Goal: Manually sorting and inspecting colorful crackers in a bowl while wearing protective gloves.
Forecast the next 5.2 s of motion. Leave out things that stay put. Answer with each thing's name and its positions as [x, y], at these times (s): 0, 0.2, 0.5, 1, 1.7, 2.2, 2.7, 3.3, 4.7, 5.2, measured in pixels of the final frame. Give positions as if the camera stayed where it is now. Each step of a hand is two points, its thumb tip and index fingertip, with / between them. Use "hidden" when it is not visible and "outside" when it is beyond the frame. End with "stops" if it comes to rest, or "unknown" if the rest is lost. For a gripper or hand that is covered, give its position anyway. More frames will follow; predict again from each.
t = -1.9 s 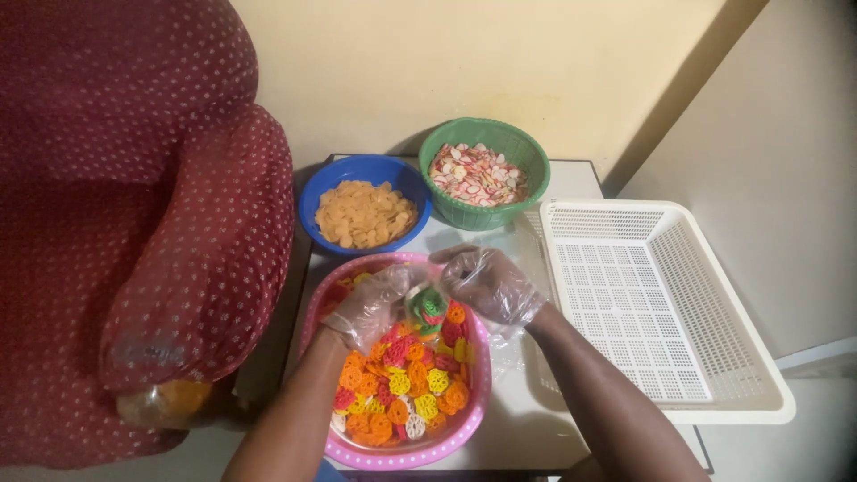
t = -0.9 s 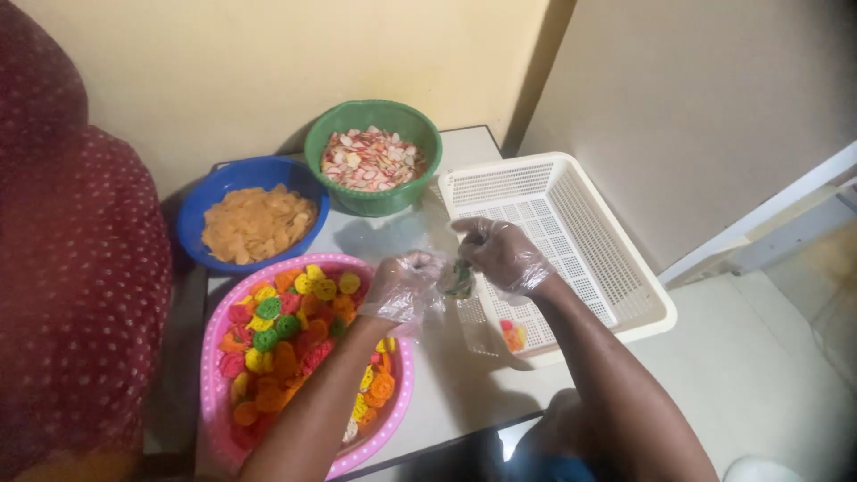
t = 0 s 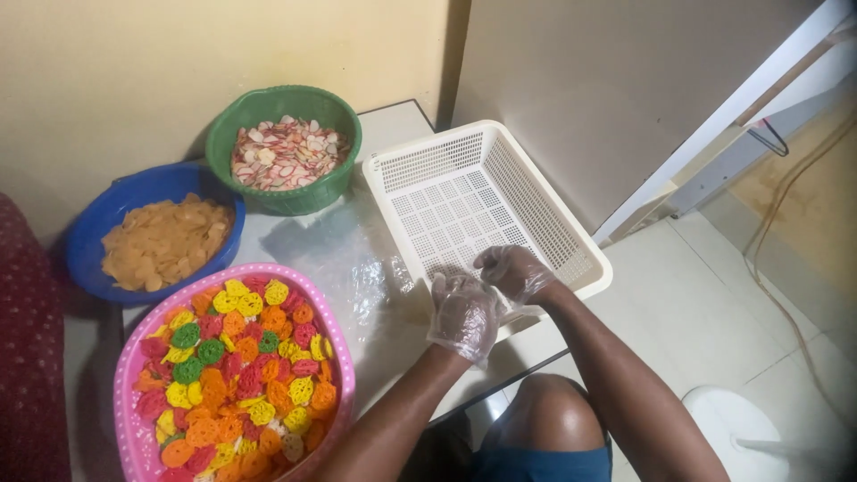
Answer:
left hand: [495, 306]/[482, 301] [446, 278]/[484, 263] [487, 316]/[470, 304] [444, 321]/[445, 301] [452, 311]/[446, 300] [441, 315]/[440, 298] [425, 313]/[425, 301] [335, 302]/[338, 297] [246, 313]/[246, 303] [245, 314]/[245, 304]
right hand: [483, 280]/[475, 272] [483, 288]/[472, 280] [474, 302]/[464, 300] [483, 301]/[467, 296] [476, 304]/[472, 303] [478, 304]/[463, 298] [481, 293]/[485, 293] [405, 261]/[401, 248] [362, 303]/[367, 303] [364, 288]/[367, 290]

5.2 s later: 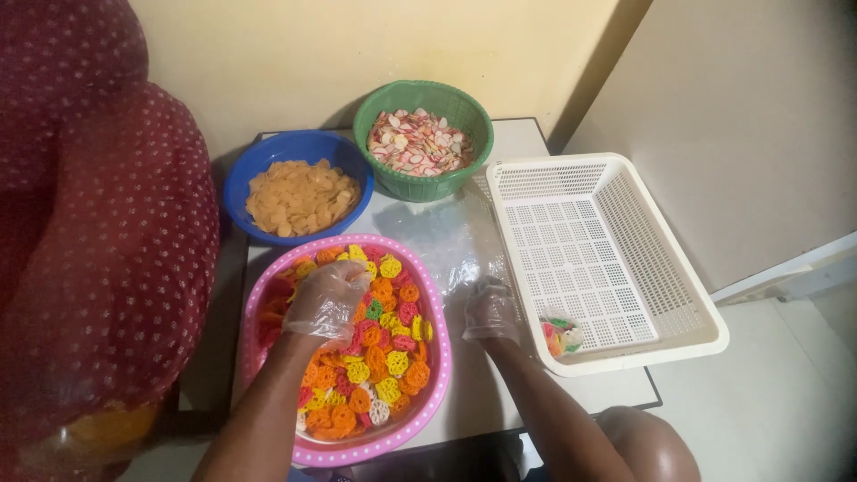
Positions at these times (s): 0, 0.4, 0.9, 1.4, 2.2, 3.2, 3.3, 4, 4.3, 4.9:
clear plastic bag: [475, 274] [423, 264] [378, 279] [388, 270] [395, 270] [379, 277] [378, 281] [382, 279] stops
left hand: [367, 279]/[363, 270] [376, 279]/[367, 259] [360, 255]/[354, 257] [355, 252]/[347, 248] [382, 286]/[378, 282] [360, 245]/[355, 235] [368, 251]/[362, 246] [362, 262]/[364, 264] [361, 264]/[367, 265] [384, 268]/[371, 268]
right hand: [457, 280]/[458, 283] [429, 246]/[425, 252] [390, 273]/[385, 273] [403, 247]/[399, 248] [409, 245]/[410, 256] [395, 257]/[383, 265] [389, 268]/[380, 272] [384, 263]/[386, 240] [374, 278]/[382, 266] [397, 259]/[400, 229]

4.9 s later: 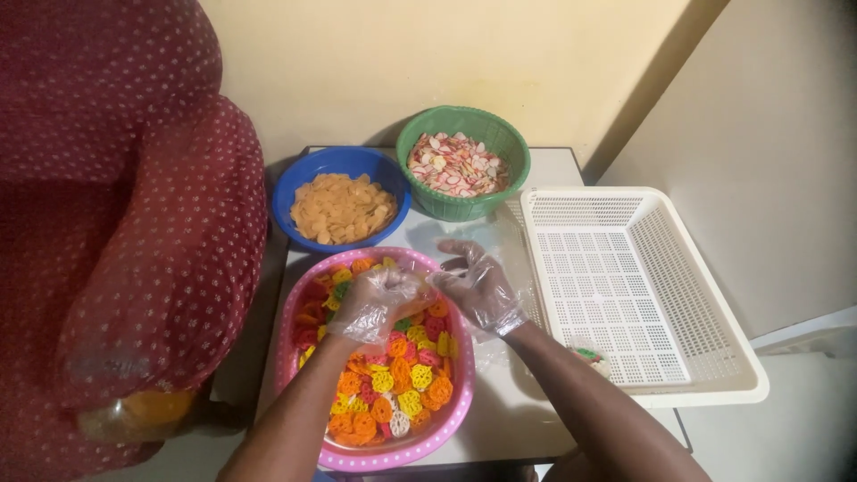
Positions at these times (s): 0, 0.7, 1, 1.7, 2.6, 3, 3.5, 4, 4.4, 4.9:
clear plastic bag: [419, 288] [410, 292] [427, 282] [416, 279] [403, 289] [401, 285] [409, 289] [401, 282] [342, 242] [332, 248]
left hand: [419, 282]/[408, 281] [401, 286]/[403, 288] [417, 298]/[410, 288] [395, 262]/[385, 266] [387, 255]/[381, 271] [387, 259]/[383, 265] [392, 264]/[386, 272] [379, 258]/[379, 260] [322, 239]/[321, 240] [306, 243]/[305, 246]
right hand: [433, 275]/[437, 247] [414, 305]/[422, 283] [443, 273]/[443, 279] [431, 273]/[423, 268] [414, 290]/[418, 295] [424, 286]/[420, 298] [425, 289]/[419, 297] [434, 270]/[420, 267] [424, 283]/[420, 289] [352, 314]/[365, 318]

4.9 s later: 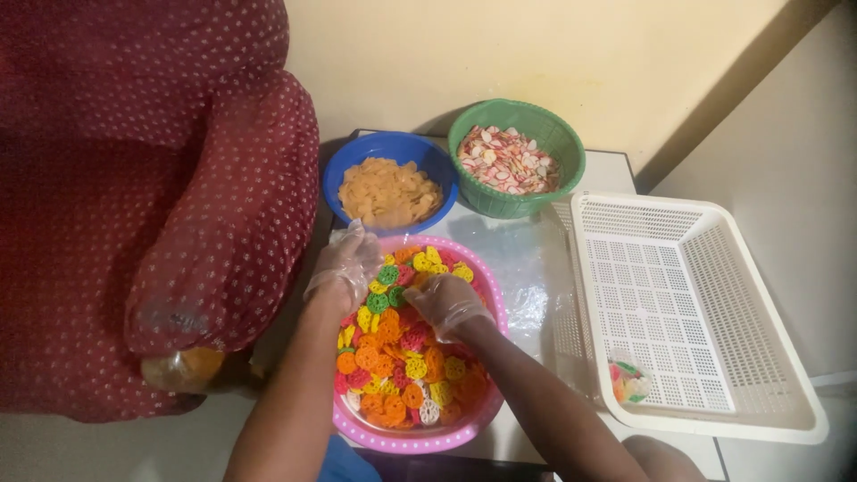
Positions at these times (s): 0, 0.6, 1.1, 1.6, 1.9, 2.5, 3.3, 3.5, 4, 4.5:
clear plastic bag: [386, 233] [393, 234] [428, 256] [452, 270] [456, 274] [443, 262] [421, 256] [421, 257] [426, 258] [433, 259]
yellow lattice cracker: hidden hidden [476, 244] [459, 265] [461, 269] [424, 260] [407, 251] [406, 251] [411, 254] [416, 256]
left hand: [362, 225]/[360, 228] [372, 226]/[375, 224] [403, 237]/[401, 236] [431, 251]/[428, 253] [441, 249]/[439, 252] [415, 233]/[428, 241] [394, 225]/[412, 227] [394, 226]/[412, 228] [400, 228]/[416, 231] [407, 229]/[413, 237]
right hand: [400, 300]/[410, 306] [415, 299]/[426, 301] [474, 247]/[475, 251] [476, 274]/[470, 285] [473, 283]/[470, 296] [502, 243]/[488, 241] [469, 315]/[474, 309] [471, 313]/[476, 309] [466, 312]/[474, 307] [496, 239]/[487, 244]

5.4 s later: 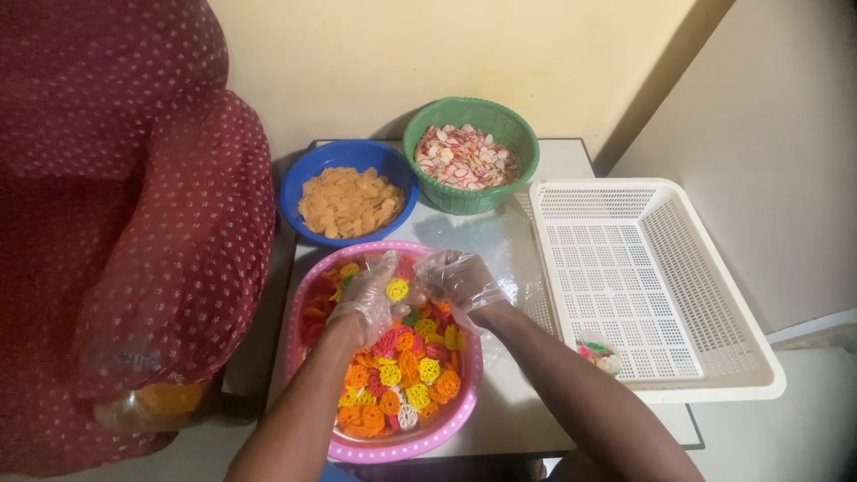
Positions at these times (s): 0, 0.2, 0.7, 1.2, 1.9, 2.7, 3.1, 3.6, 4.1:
clear plastic bag: [406, 280] [404, 281] [406, 280] [407, 283] [407, 279] [385, 269] stops
yellow lattice cracker: [396, 289] [395, 292] [395, 291] [397, 295] [390, 294] [368, 280] stops
red lattice cracker: [404, 269] [402, 269] [399, 268] [399, 275] [389, 273] [364, 260] [355, 259] [361, 259] [361, 263]
left hand: [398, 248]/[394, 258] [400, 245]/[396, 258] [391, 244]/[390, 260] [399, 250]/[395, 255] [390, 240]/[387, 257] [356, 240]/[362, 256] [342, 242]/[351, 261] [348, 240]/[357, 261] [348, 239]/[358, 261]
right hand: [427, 280]/[423, 289] [422, 280]/[415, 288] [411, 280]/[393, 281] [426, 274]/[416, 278] [437, 266]/[424, 255] [440, 263]/[435, 263] [426, 337]/[423, 339] [436, 361]/[448, 348] [460, 350]/[465, 344]

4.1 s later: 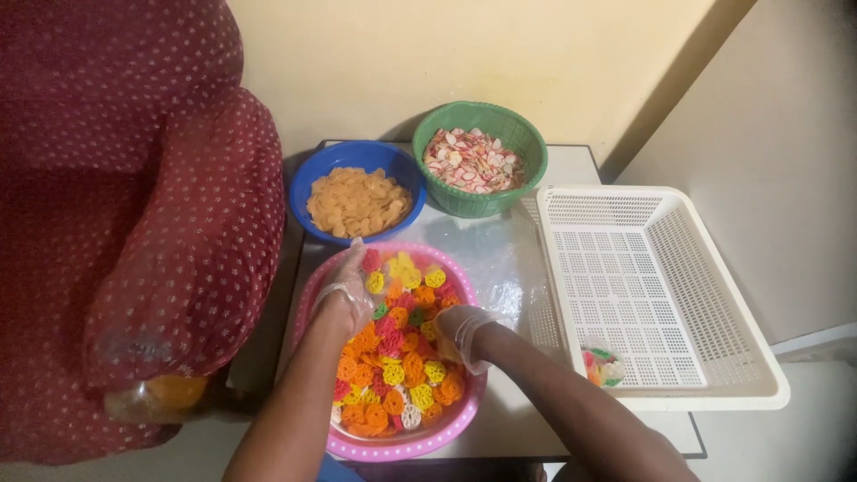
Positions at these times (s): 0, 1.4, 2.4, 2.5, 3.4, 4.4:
clear plastic bag: [390, 270] [414, 282] [409, 284] [410, 282] [412, 287] [394, 271]
yellow lattice cracker: [375, 283] [402, 297] [396, 294] [398, 291] [402, 297] [376, 283]
red lattice cracker: [371, 261] [399, 276] [399, 272] [405, 267] hidden [383, 263]
yellow lattice cracker: hidden [433, 270] [413, 281] [415, 279] [414, 285] [379, 278]
left hand: [358, 237]/[367, 260] [393, 251]/[387, 269] [397, 251]/[401, 263] [403, 252]/[402, 262] [407, 261]/[401, 258] [375, 250]/[371, 253]
right hand: [466, 351]/[471, 346] [444, 271]/[437, 274] [415, 293]/[419, 281] [419, 292]/[420, 285] [434, 294]/[429, 286] [456, 249]/[450, 256]

